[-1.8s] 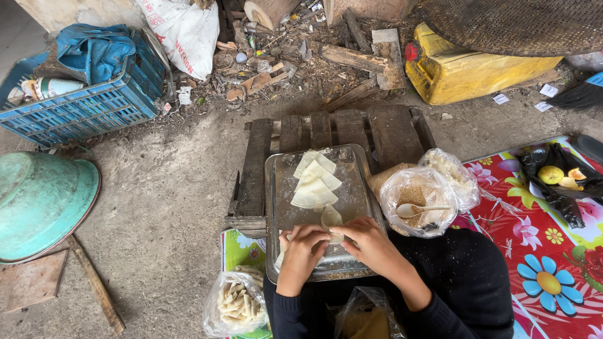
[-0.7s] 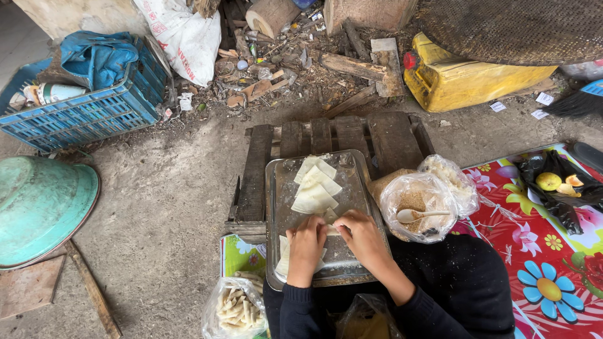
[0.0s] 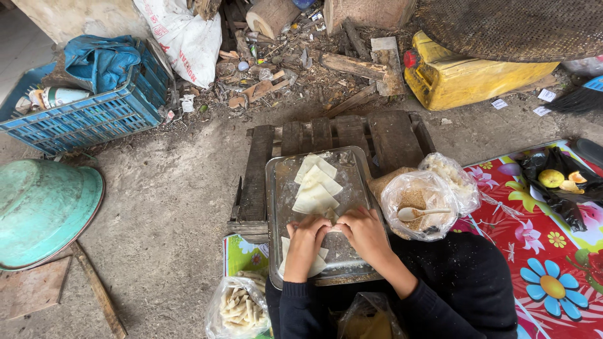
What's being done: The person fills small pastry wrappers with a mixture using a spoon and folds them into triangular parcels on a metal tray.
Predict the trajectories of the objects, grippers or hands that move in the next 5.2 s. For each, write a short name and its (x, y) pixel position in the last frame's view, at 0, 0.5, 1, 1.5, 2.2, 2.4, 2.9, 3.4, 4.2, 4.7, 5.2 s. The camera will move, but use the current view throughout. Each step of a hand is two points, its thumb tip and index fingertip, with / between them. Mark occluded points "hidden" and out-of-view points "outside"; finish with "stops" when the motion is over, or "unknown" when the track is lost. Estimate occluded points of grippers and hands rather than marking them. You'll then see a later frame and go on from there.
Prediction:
pale pastry wrapper: (332, 222) (329, 221) (325, 219) (326, 218) (328, 220) (331, 225) (331, 224) (331, 224) (304, 223) (224, 288) hidden
left hand: (328, 229)/(328, 225) (330, 230)/(328, 227) (326, 227)/(325, 224) (327, 225)/(325, 221) (326, 223)/(326, 220) (329, 231)/(328, 228) (331, 231)/(327, 223) (329, 228)/(327, 222) (302, 232)/(296, 225) (233, 279)/(221, 272) (315, 222)/(313, 210)
right hand: (340, 227)/(341, 225) (338, 229)/(337, 223) (336, 230)/(334, 221) (338, 222)/(336, 217) (335, 223)/(335, 216) (338, 227)/(337, 225) (342, 227)/(336, 219) (336, 225)/(335, 219) (415, 196)/(416, 181) (435, 219)/(443, 203) (430, 216)/(437, 207)

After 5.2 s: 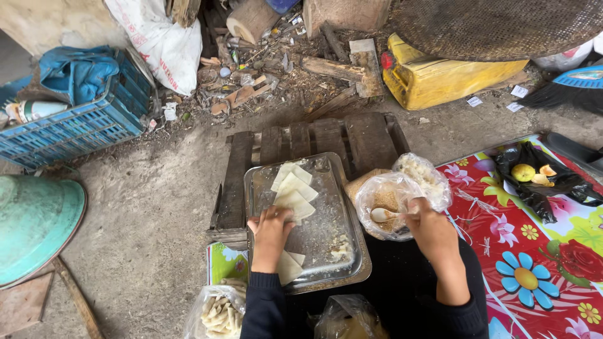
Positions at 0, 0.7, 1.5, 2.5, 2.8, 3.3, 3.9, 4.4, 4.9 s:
small white spoon: (392, 215) (389, 208) (338, 225) (327, 237) (355, 218) (394, 210) stops
pale pastry wrapper: (293, 206) (297, 203) (314, 232) (314, 238) (318, 238) (319, 237) (314, 237) (309, 233) (309, 230)
left hand: (294, 224)/(291, 212) (285, 214)/(283, 211) (314, 256)/(310, 245) (306, 258)/(304, 255) (308, 256)/(307, 250) (307, 261)/(311, 248) (310, 261)/(310, 251) (303, 237)/(302, 232) (304, 238)/(305, 232)
right hand: (405, 213)/(411, 204) (409, 208)/(405, 205) (363, 220)/(356, 222) (350, 235)/(345, 231) (380, 216)/(376, 214) (400, 211)/(407, 194) (326, 251)/(320, 239) (317, 237)/(317, 235) (312, 228)/(313, 226)

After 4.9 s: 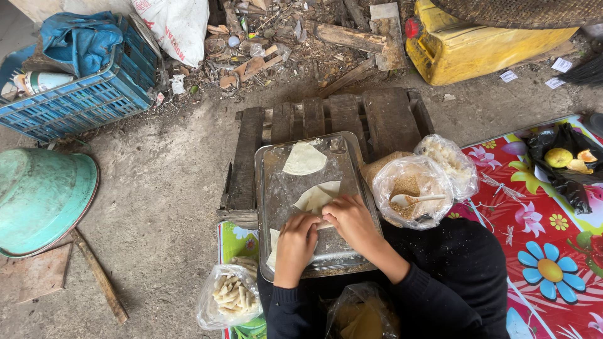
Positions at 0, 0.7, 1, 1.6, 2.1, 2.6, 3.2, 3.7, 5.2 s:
pale pastry wrapper: (322, 220) (320, 222) (319, 221) (318, 217) (320, 220) (319, 221) (319, 219) (314, 215) (303, 213)
left hand: (316, 226)/(317, 221) (319, 227)/(316, 222) (318, 226)/(315, 215) (318, 224)/(315, 218) (319, 230)/(317, 220) (319, 229)/(316, 222) (319, 227)/(314, 221) (316, 223)/(311, 215) (294, 220)/(293, 215)
right hand: (324, 216)/(325, 213) (327, 232)/(328, 223) (325, 226)/(324, 216) (328, 223)/(325, 217) (326, 228)/(326, 221) (329, 225)/(326, 220) (329, 224)/(326, 218) (327, 217)/(323, 212) (333, 222)/(324, 213)

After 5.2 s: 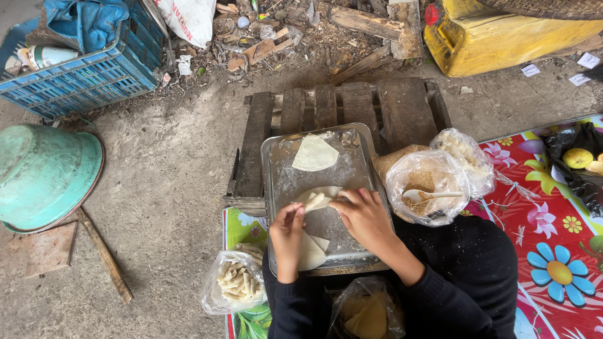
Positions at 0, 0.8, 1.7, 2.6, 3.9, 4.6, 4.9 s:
small white spoon: (429, 195) (429, 195) (429, 195) (423, 180) (349, 197) (399, 178) (418, 191)
pale pastry wrapper: (312, 203) (295, 213) (218, 290) hidden hidden hidden hidden
pale pastry wrapper: (326, 195) (322, 210) (321, 214) (326, 201) (323, 205) (321, 196) (332, 197)
left hand: (302, 209)/(301, 205) (281, 218)/(281, 213) (218, 281)/(216, 280) (339, 213)/(336, 209) (313, 225)/(302, 209) (303, 214)/(300, 210) (320, 210)/(306, 193)
right hand: (342, 213)/(333, 204) (334, 209)/(341, 202) (345, 205)/(343, 197) (444, 183)/(444, 178) (376, 197)/(370, 195) (425, 188)/(425, 183) (442, 194)/(451, 174)

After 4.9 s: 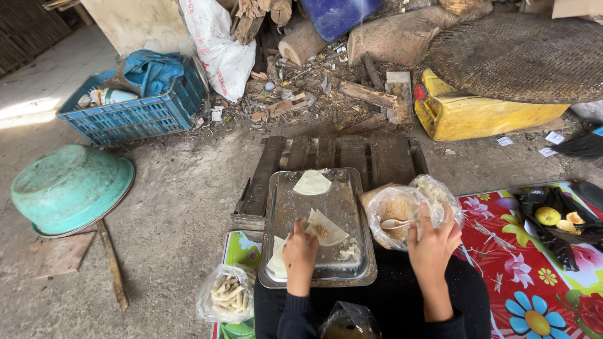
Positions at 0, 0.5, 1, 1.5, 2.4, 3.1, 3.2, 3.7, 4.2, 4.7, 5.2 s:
left hand: (314, 237)/(303, 221) (321, 258)/(321, 245) (301, 262)/(300, 245) (299, 262)/(302, 247) (313, 234)/(312, 223) (312, 231)/(311, 228) (315, 240)/(313, 232) (314, 234)/(313, 230) (311, 236)/(312, 230) (316, 231)/(313, 219) (317, 232)/(314, 222)
right hand: (415, 227)/(422, 211) (340, 249)/(342, 241) (326, 255)/(326, 247) (332, 256)/(325, 246) (327, 226)/(326, 229) (326, 229)/(324, 228) (328, 233)/(324, 229) (325, 233)/(324, 231) (333, 233)/(327, 227) (331, 232)/(325, 227) (330, 228)/(325, 224)

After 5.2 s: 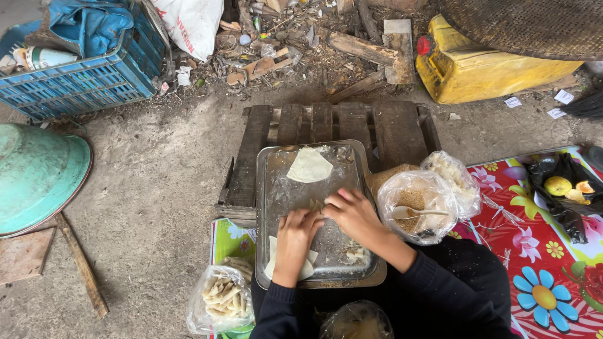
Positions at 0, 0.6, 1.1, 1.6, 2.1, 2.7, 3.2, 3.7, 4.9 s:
pale pastry wrapper: (319, 209) (318, 211) (318, 210) (318, 207) (317, 198) (332, 203) (212, 289) hidden hidden
pale pastry wrapper: (309, 166) (309, 166) (309, 166) (309, 166) (309, 166) (309, 166) (309, 166) (309, 166) (349, 221)
left hand: (320, 224)/(316, 213) (319, 218)/(314, 213) (316, 215)/(313, 212) (313, 213)/(311, 206) (311, 209)/(311, 196) (322, 215)/(330, 212) (250, 282)/(250, 273) (267, 262)/(266, 248) (347, 240)/(351, 221)
right hand: (334, 216)/(329, 213) (330, 218)/(325, 210) (327, 217)/(324, 207) (324, 214)/(323, 204) (327, 202)/(322, 190) (354, 228)/(320, 208) (394, 215)/(385, 202) (442, 226)/(438, 207) (429, 223)/(424, 213)

